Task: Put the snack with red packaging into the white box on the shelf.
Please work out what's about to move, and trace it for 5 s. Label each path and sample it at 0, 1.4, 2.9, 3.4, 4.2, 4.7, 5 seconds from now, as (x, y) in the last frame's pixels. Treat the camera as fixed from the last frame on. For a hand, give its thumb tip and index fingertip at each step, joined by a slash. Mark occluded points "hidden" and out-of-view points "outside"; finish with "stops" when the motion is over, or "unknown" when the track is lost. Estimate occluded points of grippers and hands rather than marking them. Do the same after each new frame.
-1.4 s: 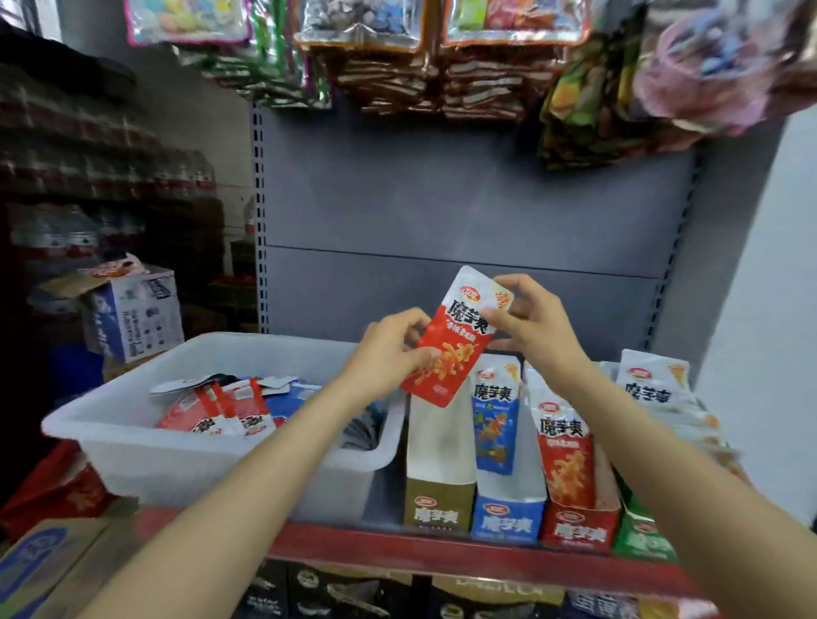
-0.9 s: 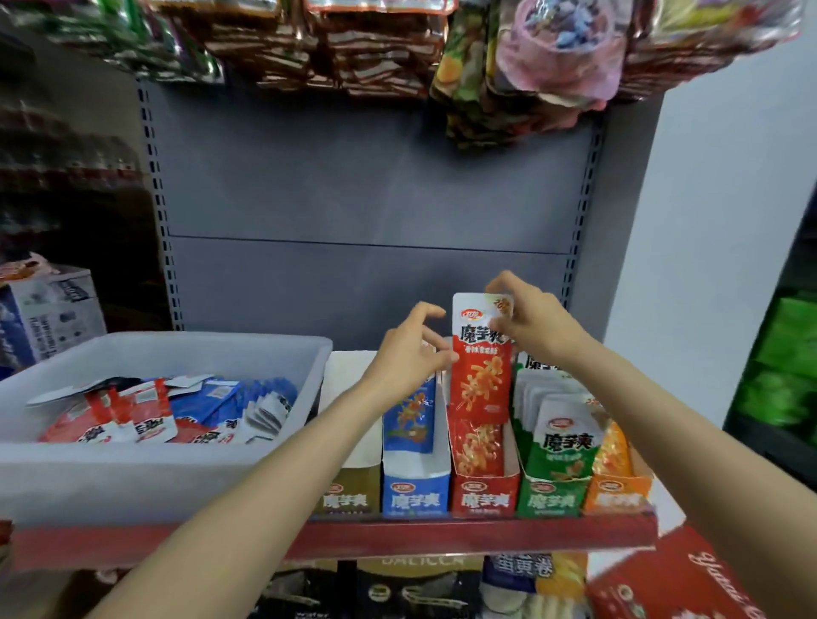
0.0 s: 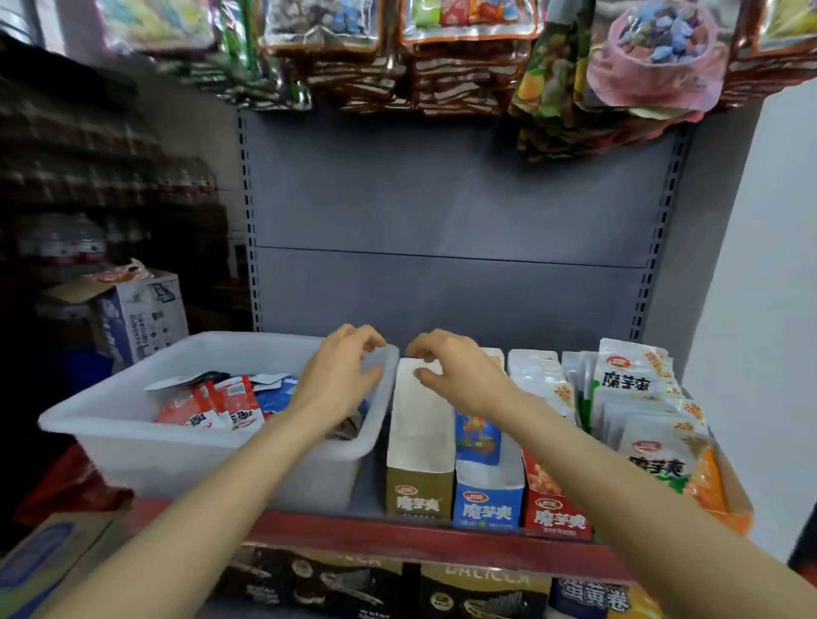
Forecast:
red snack packet: (239, 402) (288, 357) (555, 447) stops
green snack packet: hidden hidden hidden hidden (381, 410) (394, 334) (447, 302)
left hand: (380, 361)/(383, 342) (250, 381)/(244, 353) (526, 385)/(523, 364) (344, 375)/(353, 361) (338, 400)/(351, 388) (353, 364)/(357, 354) (425, 348)/(407, 301)
right hand: (417, 368)/(406, 352) (327, 332)/(321, 343) (540, 385)/(526, 372) (399, 361)/(382, 349) (391, 398)/(373, 393) (403, 326)/(402, 348) (479, 293)/(468, 304)

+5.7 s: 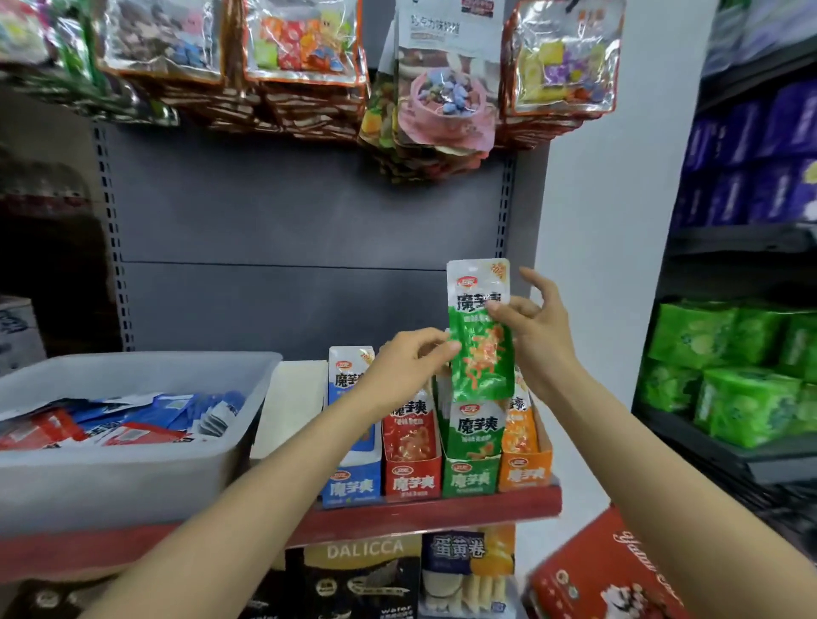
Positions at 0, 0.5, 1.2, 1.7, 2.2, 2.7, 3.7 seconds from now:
green snack packet: (480, 329) (474, 319) (461, 349) (454, 362) stops
red snack packet: (134, 435) (134, 435) (134, 435) (134, 435) (133, 436) (132, 437) (283, 326)
left hand: (466, 343)/(462, 349) (469, 403)/(451, 359) (467, 400)/(448, 356) (457, 400)/(445, 355) (180, 388)/(191, 382) (119, 450)/(136, 432) (276, 345)/(268, 336)
right hand: (485, 304)/(512, 273) (484, 307)/(492, 299) (475, 336)/(466, 317) (465, 332)/(454, 321) (250, 372)/(238, 358) (149, 452)/(151, 432) (315, 297)/(315, 292)

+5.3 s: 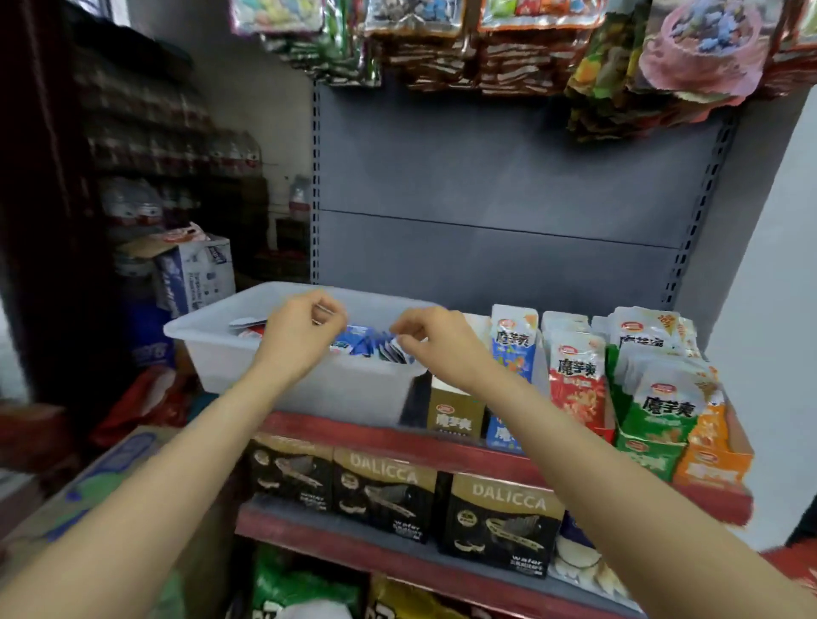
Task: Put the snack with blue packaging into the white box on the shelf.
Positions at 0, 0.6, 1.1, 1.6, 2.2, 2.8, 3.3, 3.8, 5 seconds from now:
red snack packet: hidden (274, 347) (300, 323) (375, 262) (590, 314) (584, 366) (583, 373) stops
red snack packet: (265, 338) (265, 338) (265, 338) (265, 338) (265, 338) (265, 338) (265, 338) (251, 346) (576, 296)
left hand: (344, 315)/(345, 321) (276, 338)/(268, 319) (302, 338)/(300, 311) (371, 255)/(363, 248) (582, 290)/(578, 285) (540, 311)/(545, 308) (312, 319)/(305, 318) (305, 368)/(279, 350) (553, 269)/(549, 264)
right hand: (406, 339)/(392, 335) (287, 357)/(302, 347) (316, 313)/(318, 300) (393, 245)/(399, 246) (606, 281)/(614, 285) (582, 315)/(573, 317) (374, 304)/(369, 291) (343, 365)/(344, 334) (594, 282)/(585, 252)

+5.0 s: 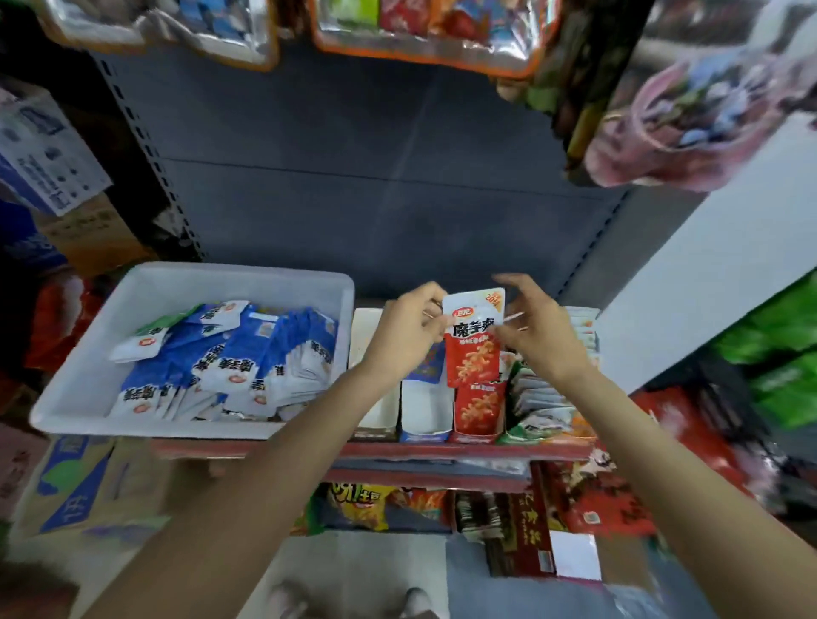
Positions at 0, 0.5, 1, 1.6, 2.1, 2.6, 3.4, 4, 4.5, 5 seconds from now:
red snack packet: (474, 338) (482, 386) (478, 395) (480, 388) stops
green snack packet: (153, 334) (153, 334) (153, 334) (153, 334) (155, 330) (211, 316) (558, 302) (552, 337) stops
left hand: (451, 315)/(446, 313) (473, 344)/(474, 335) (439, 344)/(441, 335) (164, 328)/(160, 322) (147, 357)/(159, 339) (174, 273)/(184, 277) (534, 291)/(529, 293) (541, 318)/(542, 311) (442, 311)/(445, 308) (199, 355)/(188, 336)
right hand: (492, 327)/(488, 285) (511, 338)/(500, 331) (483, 345)/(473, 333) (213, 351)/(214, 310) (206, 361)/(218, 331) (232, 303)/(221, 309) (581, 302)/(580, 307) (572, 326)/(569, 322) (471, 318)/(456, 312) (250, 365)/(258, 329)

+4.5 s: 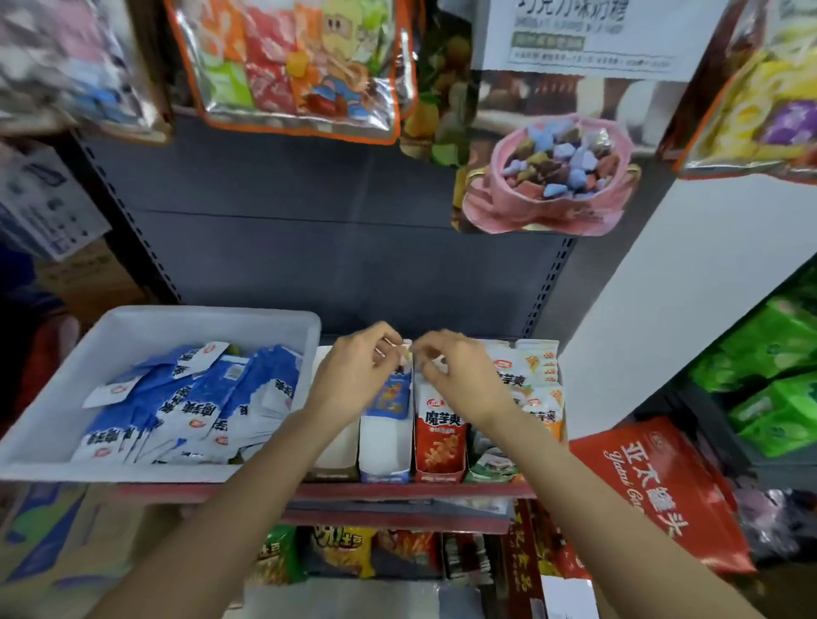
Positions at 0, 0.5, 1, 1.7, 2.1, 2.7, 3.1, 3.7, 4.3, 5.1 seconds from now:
blue snack packet: (204, 402) (204, 402) (210, 398) (194, 361) (357, 336) (386, 380) (374, 374) stops
blue snack packet: hidden hidden hidden hidden (205, 399) (205, 399) (205, 399) (214, 402) (188, 359) (378, 360)
left hand: (396, 349)/(399, 346) (167, 396)/(159, 377) (196, 385)/(191, 346) (169, 323)/(157, 339) (341, 331)/(333, 330) (374, 352)/(371, 352) (298, 355)/(300, 351) (194, 410)/(195, 403) (179, 346)/(194, 342) (369, 344)/(372, 344)
right hand: (424, 356)/(411, 350) (216, 406)/(227, 369) (192, 422)/(218, 371) (224, 346)/(230, 351) (382, 326)/(379, 329) (414, 350)/(409, 349) (341, 358)/(336, 338) (247, 406)/(259, 381) (229, 359)/(229, 339) (406, 347)/(404, 335)

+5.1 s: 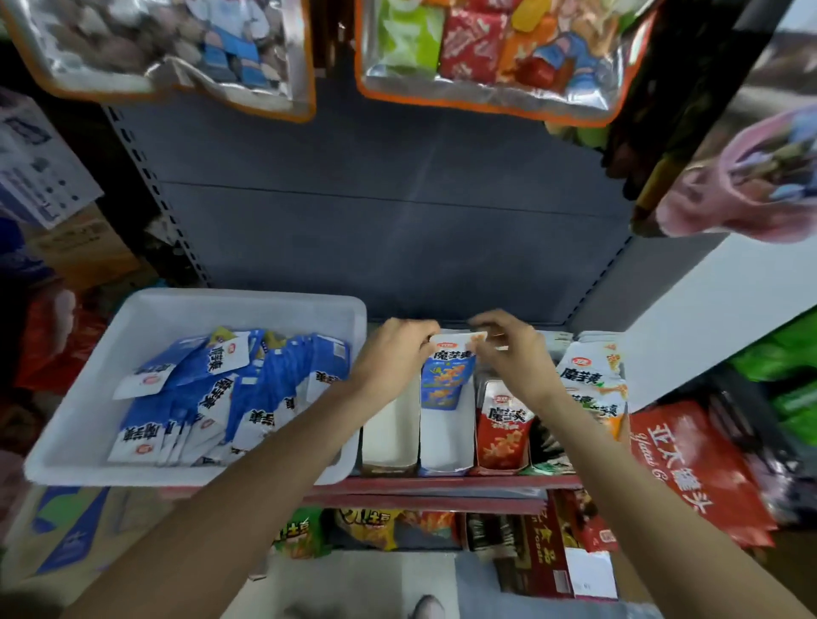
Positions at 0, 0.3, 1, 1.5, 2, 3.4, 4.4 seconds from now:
blue snack packet: (451, 359) (446, 383) (427, 371) (427, 371) (427, 371) hidden hidden
blue snack packet: (327, 368) (327, 368) (327, 368) (309, 372) (323, 357) (438, 399) (436, 396)
left hand: (432, 338)/(434, 337) (430, 353)/(432, 344) (274, 398)/(252, 350) (271, 417)/(252, 361) (294, 366)/(293, 347) (378, 395)/(357, 329) (271, 427)/(256, 373)
right hand: (472, 341)/(469, 328) (463, 353)/(455, 349) (288, 389)/(299, 348) (301, 389)/(297, 385) (344, 325)/(342, 342) (449, 378)/(432, 359) (304, 396)/(303, 388)

